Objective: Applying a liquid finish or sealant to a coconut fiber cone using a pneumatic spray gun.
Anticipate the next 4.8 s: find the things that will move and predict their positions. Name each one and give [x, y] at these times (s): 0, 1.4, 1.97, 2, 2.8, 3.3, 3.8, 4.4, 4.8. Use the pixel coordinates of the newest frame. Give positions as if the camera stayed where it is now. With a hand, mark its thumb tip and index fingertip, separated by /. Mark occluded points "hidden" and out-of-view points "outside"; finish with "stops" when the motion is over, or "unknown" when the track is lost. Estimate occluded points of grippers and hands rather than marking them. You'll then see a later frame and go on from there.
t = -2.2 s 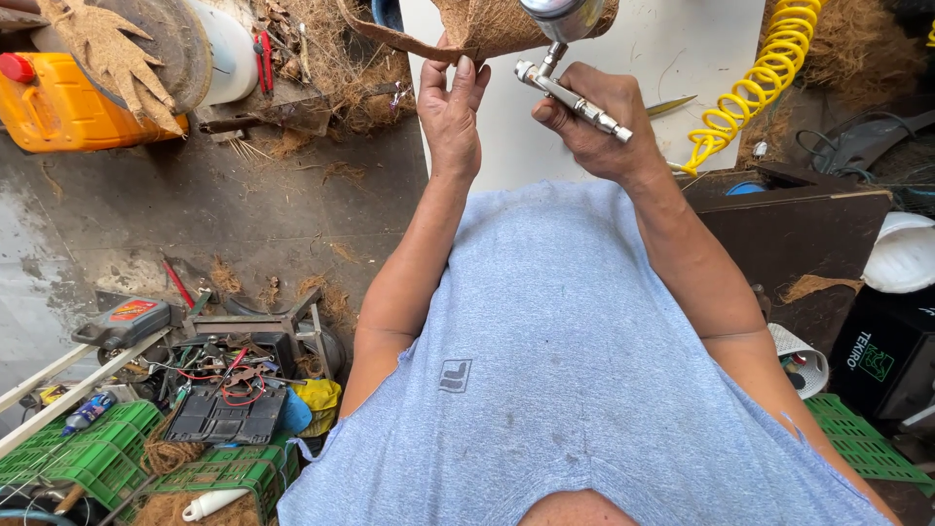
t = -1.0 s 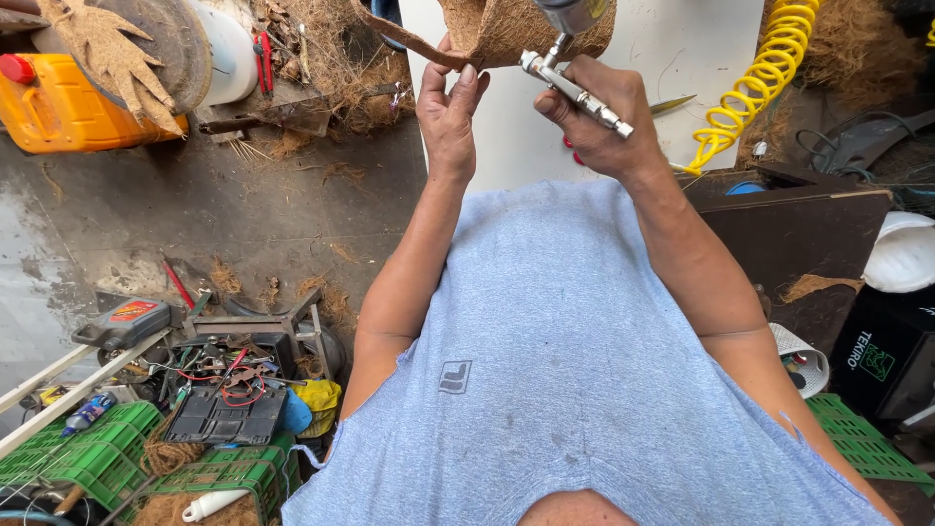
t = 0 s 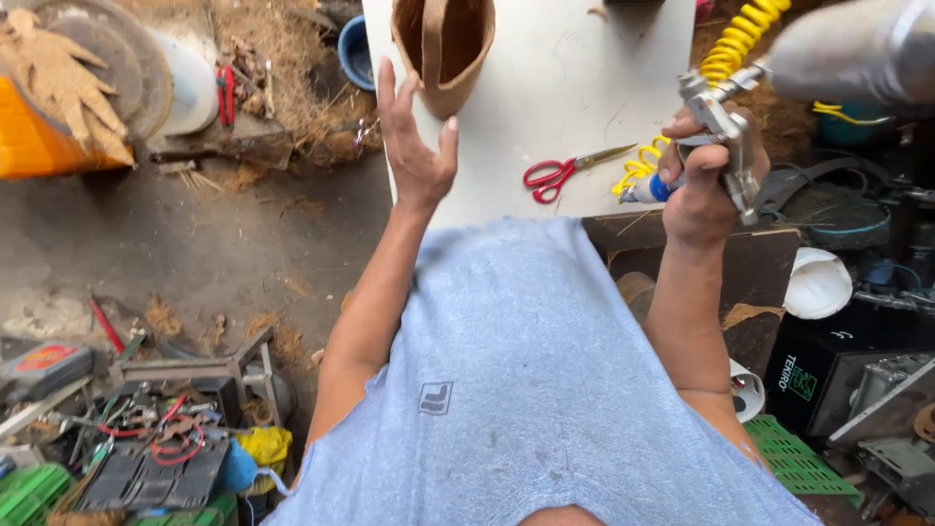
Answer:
coconut fiber basket with handle: [443, 47] [402, 67] [438, 99] [441, 102] [463, 109] [484, 100] [498, 101] stops
metal pneumatic spray gun: [723, 124] [559, 142] [583, 126] [591, 125] [629, 104] [650, 90] [664, 97] [670, 93] [698, 87]
left hand: [453, 118]/[419, 75] [377, 84]/[385, 86] [423, 142]/[425, 145] [425, 145]/[427, 147] [458, 167]/[451, 163] [453, 155]/[451, 151] [468, 158]/[462, 152] [469, 177]/[465, 173] [463, 176]/[458, 169]
right hand: [716, 156]/[681, 134] [540, 148]/[540, 153] [564, 139]/[579, 145] [570, 136]/[583, 142] [607, 116]/[619, 124] [628, 101]/[643, 113] [643, 105]/[655, 118] [646, 104]/[657, 117] [693, 104]/[654, 97]

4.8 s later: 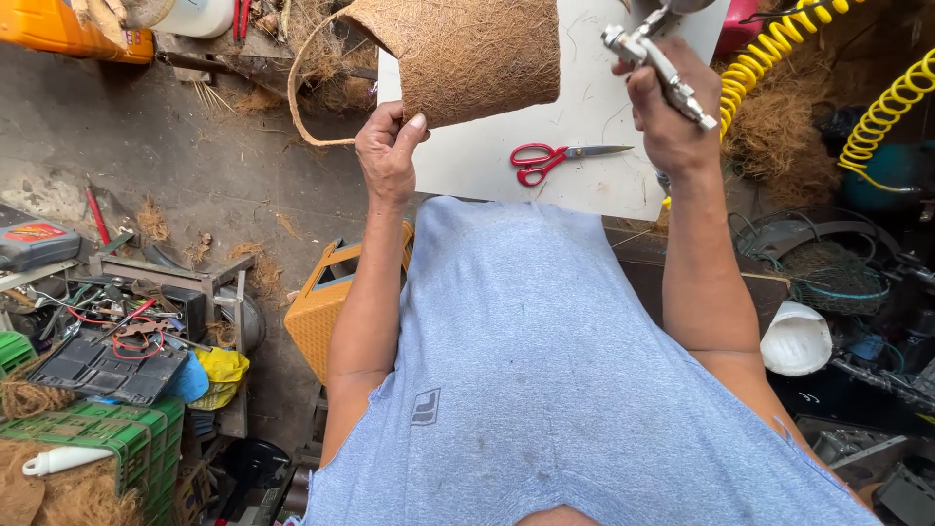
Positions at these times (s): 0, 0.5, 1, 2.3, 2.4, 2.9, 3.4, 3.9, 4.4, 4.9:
coconut fiber basket with handle: [467, 54] [482, 53] [443, 56] [452, 78] [454, 80] [460, 89] [457, 91] [451, 86] [452, 80] [451, 73]
metal pneumatic spray gun: [657, 66] [673, 82] [626, 108] [632, 69] [632, 66] [645, 55] [648, 54] [638, 70] [629, 86] [624, 96]
left hand: [419, 118]/[417, 112] [426, 109]/[429, 108] [363, 90]/[368, 110] [355, 100]/[357, 123] [357, 102]/[356, 125] [361, 109]/[360, 126] [355, 110]/[353, 127] [353, 105]/[356, 119] [354, 101]/[359, 104] [354, 96]/[363, 90]
right hand: [641, 77]/[620, 73] [661, 91]/[649, 83] [611, 124]/[609, 126] [611, 79]/[616, 97] [612, 76]/[617, 93] [624, 61]/[629, 86] [623, 58]/[633, 82] [613, 77]/[627, 98] [607, 93]/[619, 111] [604, 107]/[616, 123]

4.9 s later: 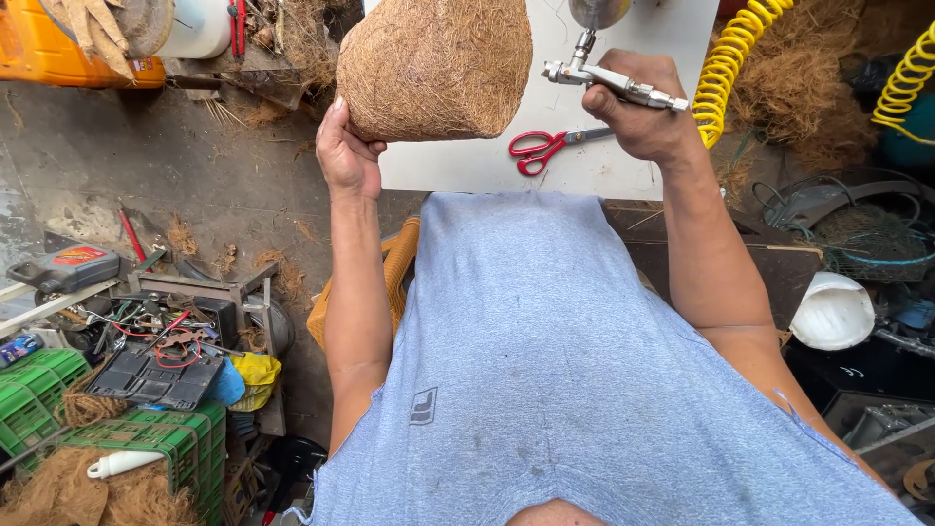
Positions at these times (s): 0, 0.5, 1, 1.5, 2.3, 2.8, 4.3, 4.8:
coconut fiber basket with handle: [435, 70] [435, 57] [438, 50] [440, 57] [442, 62] [454, 81] [438, 65] [441, 69]
metal pneumatic spray gun: [606, 79] [601, 90] [602, 97] [620, 64] [604, 82] [617, 56] [589, 47] [576, 61]
left hand: [341, 104]/[349, 96] [343, 95]/[351, 88] [348, 91]/[355, 80] [346, 99]/[359, 88] [353, 98]/[364, 107] [359, 110]/[364, 121] [381, 86]/[413, 70] [384, 85]/[416, 70]
right hand: [584, 93]/[602, 107] [581, 107]/[601, 119] [578, 115]/[598, 124] [596, 74]/[613, 90] [577, 99]/[600, 109] [590, 67]/[609, 81] [559, 51]/[585, 72] [546, 68]/[575, 83]

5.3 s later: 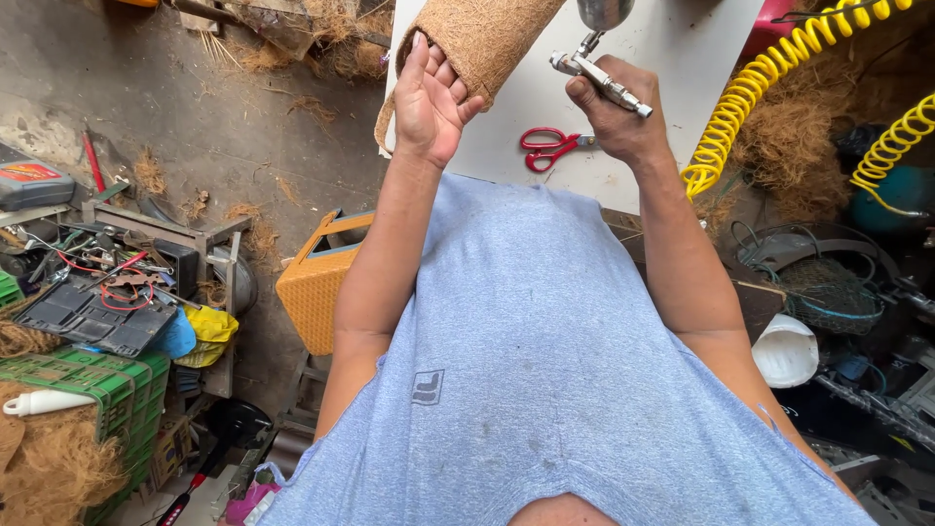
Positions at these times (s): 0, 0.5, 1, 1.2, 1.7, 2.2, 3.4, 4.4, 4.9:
coconut fiber basket with handle: [482, 41] [478, 43] [481, 42] [483, 41] [500, 42] [493, 43] [429, 43] [440, 59] [444, 58]
metal pneumatic spray gun: [598, 76] [583, 91] [567, 106] [573, 101] [615, 69] [646, 46] [513, 76] [518, 103] [539, 85]
left hand: [420, 40]/[455, 31] [423, 37]/[460, 27] [437, 43]/[474, 23] [436, 43]/[475, 23] [422, 48]/[470, 30] [410, 49]/[460, 34] [432, 91]/[439, 29] [440, 87]/[412, 38] [432, 91]/[397, 38]
right hand: [569, 79]/[598, 102] [554, 96]/[584, 117] [540, 115]/[564, 127] [545, 108]/[573, 123] [584, 71]/[606, 91] [619, 43]/[617, 62] [490, 86]/[501, 91] [491, 113]/[517, 125] [510, 89]/[540, 109]

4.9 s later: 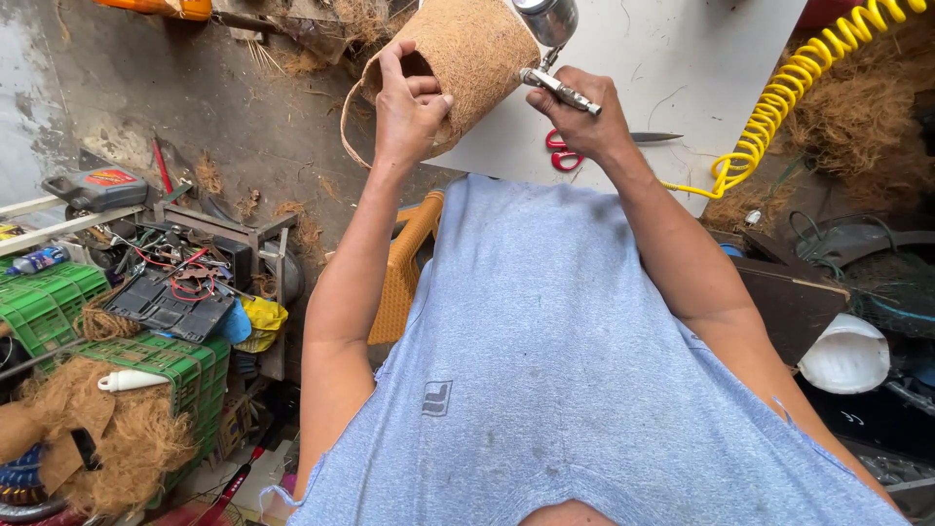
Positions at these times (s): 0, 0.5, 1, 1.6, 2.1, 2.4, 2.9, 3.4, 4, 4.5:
coconut fiber basket with handle: [460, 64] [453, 64] [436, 66] [455, 65] [483, 61] [496, 62] [498, 64] [501, 66] [493, 65] [487, 64]
metal pneumatic spray gun: [557, 86] [566, 73] [528, 118] [553, 118] [594, 77] [622, 56] [639, 43] [648, 39] [609, 83] [586, 114]
left hand: [449, 98]/[413, 49] [433, 103]/[414, 76] [418, 93]/[399, 73] [405, 86]/[396, 69] [418, 91]/[410, 72] [423, 94]/[417, 74] [423, 96]/[420, 75] [422, 98]/[420, 76] [422, 93]/[419, 72] [424, 84]/[419, 67]
right hand: [527, 92]/[559, 110] [535, 77]/[576, 97] [502, 135]/[531, 140] [525, 131]/[551, 133] [560, 85]/[590, 95] [584, 62]/[616, 76] [602, 44]/[631, 60] [612, 37]/[643, 60] [575, 90]/[606, 102] [554, 128]/[584, 134]

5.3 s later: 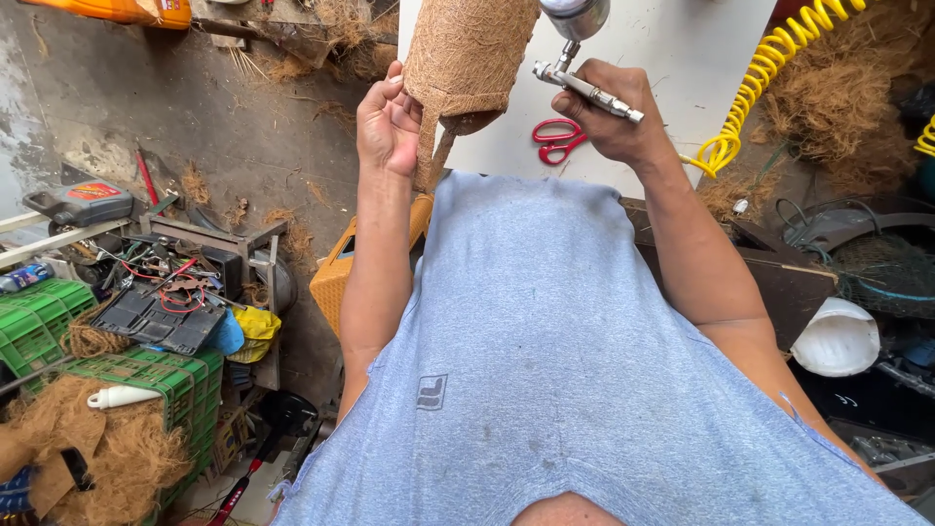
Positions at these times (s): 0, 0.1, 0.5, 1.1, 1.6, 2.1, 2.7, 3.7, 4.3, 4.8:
coconut fiber basket with handle: [467, 56] [468, 56] [471, 61] [474, 63] [470, 64] [467, 62] [461, 61] [469, 57] [473, 95] [490, 80]
metal pneumatic spray gun: [583, 88] [584, 86] [603, 60] [625, 34] [619, 49] [595, 88] [576, 120] [569, 74] [542, 47] [561, 27]
left hand: [400, 84]/[397, 68] [399, 86]/[397, 69] [399, 96]/[399, 79] [399, 101]/[399, 82] [397, 97]/[396, 85] [398, 92]/[397, 78] [395, 89]/[391, 82] [520, 68]/[508, 16] [393, 154]/[378, 140] [440, 148]/[460, 127]
right hand: [552, 95]/[578, 108] [553, 93]/[579, 107] [569, 67]/[607, 82] [591, 38]/[620, 56] [586, 54]/[617, 69] [566, 98]/[594, 108] [546, 136]/[571, 139] [543, 80]/[555, 90] [518, 60]/[528, 70] [540, 35]/[563, 52]

